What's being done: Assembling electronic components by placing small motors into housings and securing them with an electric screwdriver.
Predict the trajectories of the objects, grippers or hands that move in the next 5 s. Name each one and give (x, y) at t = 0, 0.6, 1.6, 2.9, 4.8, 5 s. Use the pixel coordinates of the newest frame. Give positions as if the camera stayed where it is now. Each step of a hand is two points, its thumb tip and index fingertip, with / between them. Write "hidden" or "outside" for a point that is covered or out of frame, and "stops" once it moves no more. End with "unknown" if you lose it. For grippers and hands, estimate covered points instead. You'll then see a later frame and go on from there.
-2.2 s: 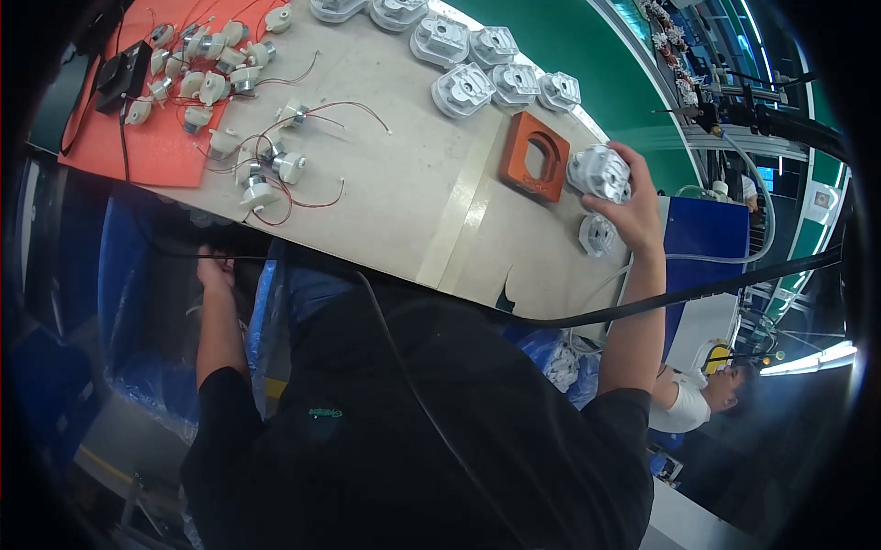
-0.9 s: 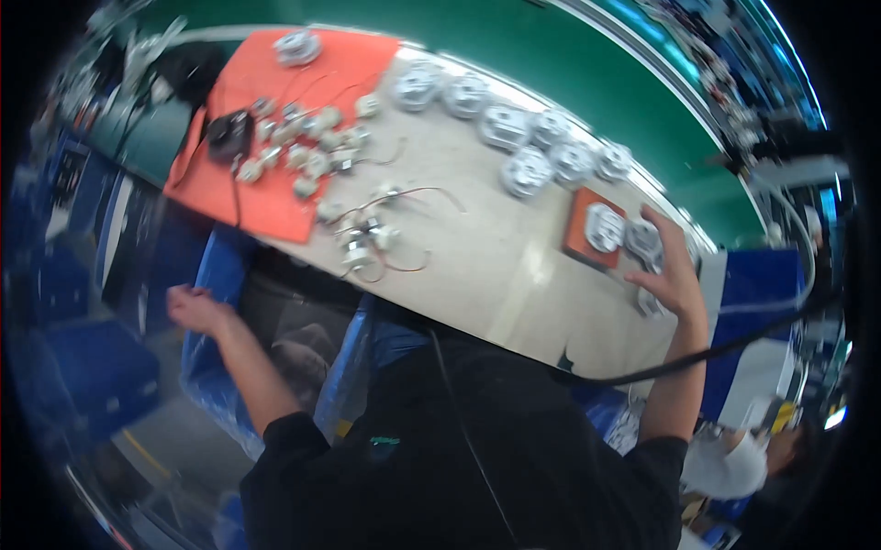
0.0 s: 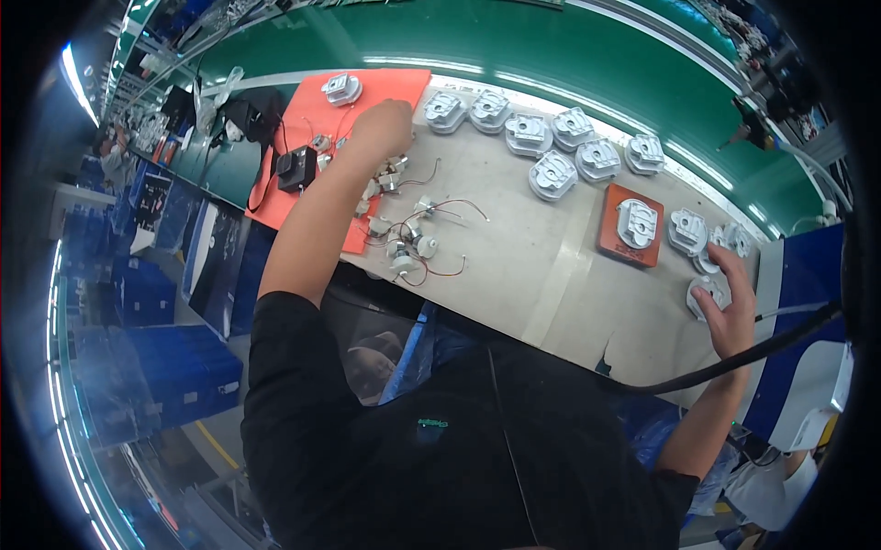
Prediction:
small motor with wires: (401, 112) (399, 88) (649, 215) stops
electric screwdriver: (778, 96) (778, 96) (778, 96) (778, 96) (735, 181) (722, 181)
left hand: (403, 142)/(398, 122) (415, 117)/(397, 77) (645, 190)/(667, 153) (621, 231)/(622, 206) (620, 231)/(629, 197) (621, 230)/(631, 196)
right hand: (701, 292)/(713, 248) (684, 287)/(700, 249) (658, 219)/(660, 198) (652, 222)/(659, 206) (780, 110)/(795, 98) (761, 114)/(779, 96)

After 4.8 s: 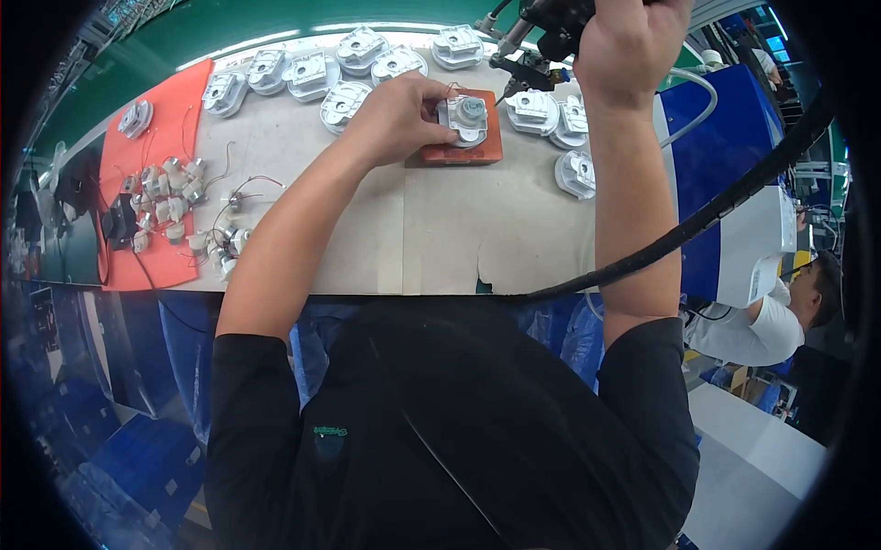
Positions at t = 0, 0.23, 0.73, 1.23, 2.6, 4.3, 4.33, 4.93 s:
electric screwdriver: (557, 25) (539, 30) (532, 26) (493, 1) outside hidden hidden outside
white plastic housing: hidden hidden hidden hidden (571, 17) (628, 39) (594, 33) (525, 105)
left hand: (450, 139)/(451, 100) (451, 137)/(452, 98) (456, 135)/(454, 95) (457, 137)/(458, 101) (450, 137)/(447, 104) (234, 285)/(238, 293) (232, 290)/(236, 297) (224, 325)/(224, 327)

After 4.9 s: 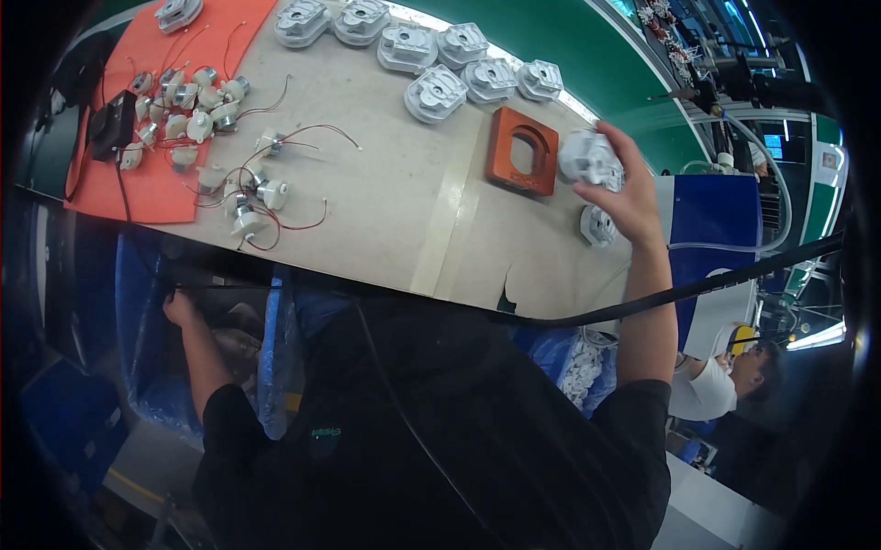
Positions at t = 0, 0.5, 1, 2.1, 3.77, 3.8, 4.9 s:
white plastic housing: (589, 161) (530, 149) (544, 147) (530, 157) stops
blue plastic-lined bin: (213, 337) (213, 337) (213, 337) (260, 319) (208, 328) stops
left hand: (178, 284)/(176, 286) (121, 295)/(112, 297) (221, 343)/(207, 339) (281, 368)/(282, 357) (259, 354)/(234, 344) (245, 341)/(220, 329) (252, 97)/(250, 82)
right hand: (577, 179)/(598, 123) (539, 178)/(533, 113) (570, 160)/(573, 100) (601, 164)/(615, 124) (589, 178)/(597, 148) (586, 177)/(594, 147) (606, 211)/(614, 185)

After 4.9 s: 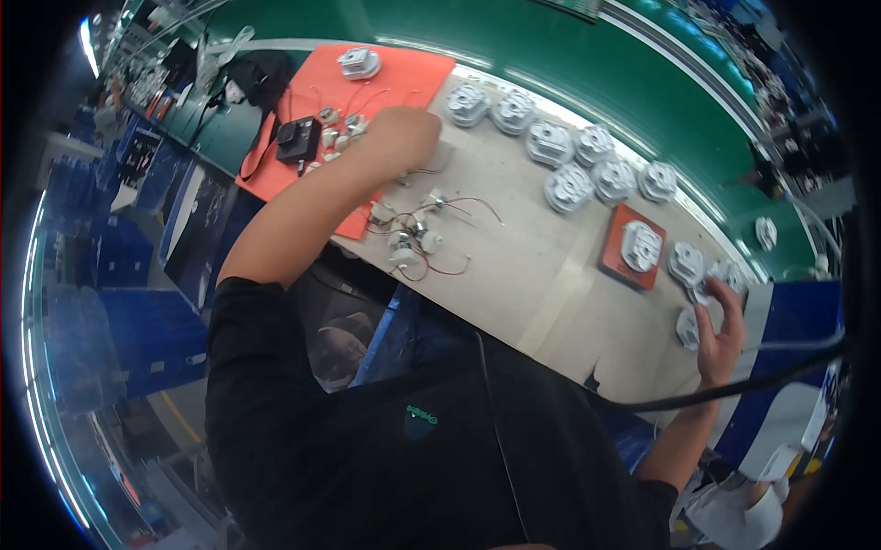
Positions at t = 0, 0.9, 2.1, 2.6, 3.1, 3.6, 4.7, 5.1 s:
electric screwdriver: (815, 154) hidden hidden hidden (765, 207) (746, 230) (753, 228) (726, 202)
small motor with wires: hidden (641, 214) (639, 229) (641, 232) stops
left hand: (417, 147)/(417, 134) (646, 225)/(643, 201) (635, 230)/(648, 221) (633, 238)/(647, 226) (637, 242)/(647, 225) (637, 240)/(649, 225) (636, 241)/(651, 219) (624, 248)/(637, 218)
right hand: (701, 309)/(712, 283) (650, 271)/(673, 235) (641, 251)/(659, 197) unknown

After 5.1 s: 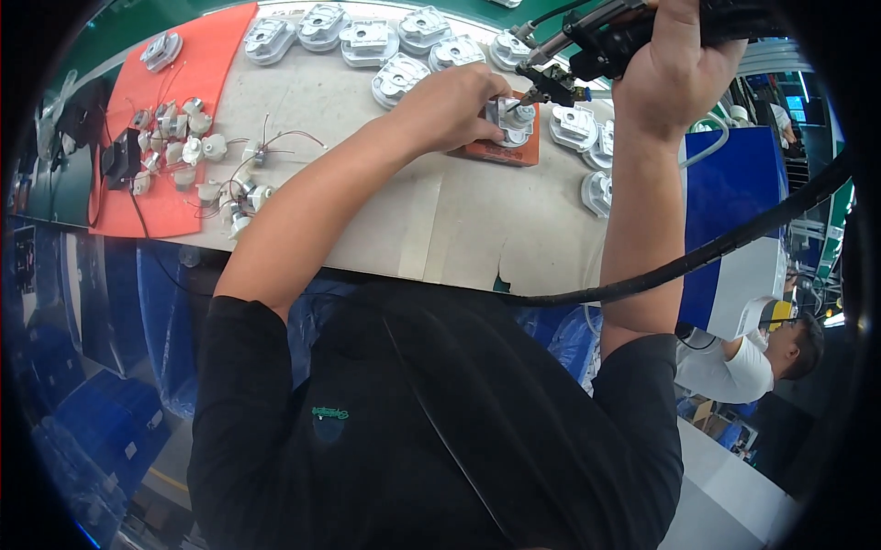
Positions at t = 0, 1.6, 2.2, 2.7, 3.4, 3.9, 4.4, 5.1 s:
white plastic housing: (512, 124) (189, 281) hidden hidden hidden hidden hidden hidden
small motor with wires: (520, 113) (186, 297) hidden hidden hidden hidden hidden hidden
white plastic housing: hidden outside outside outside outside (285, 10) (534, 118) (540, 116)
white plastic housing: (671, 92) (671, 92) (671, 92) (671, 92) (671, 92) (671, 92) (671, 92) (607, 51)
left hand: (497, 133)/(504, 97) (199, 294)/(187, 297) (231, 225)/(236, 228) (129, 72)/(105, 47) outside (302, 14)/(284, 14) (512, 110)/(490, 67) (490, 161)/(515, 90)
right hand: outside (742, 49)/(760, 47) (684, 140)/(683, 127) (635, 132)/(639, 122) (626, 162)/(634, 152) (630, 185)/(639, 176) (625, 80)/(635, 73) (589, 54)/(618, 40)

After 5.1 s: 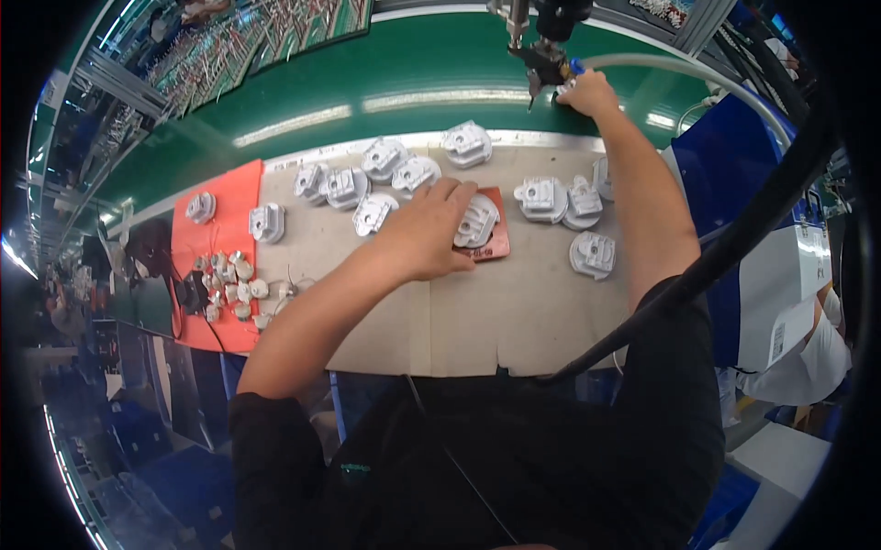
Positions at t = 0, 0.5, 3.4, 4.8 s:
white plastic housing: (566, 91) (540, 144) (522, 163) (522, 163)
small motor with wires: hidden hidden (267, 228) (477, 202)
left hand: (470, 261)/(473, 188) (471, 240)/(457, 192) (253, 228)/(259, 207) (456, 234)/(455, 183)
right hand: (558, 99)/(579, 69) (551, 166)/(518, 105) unknown

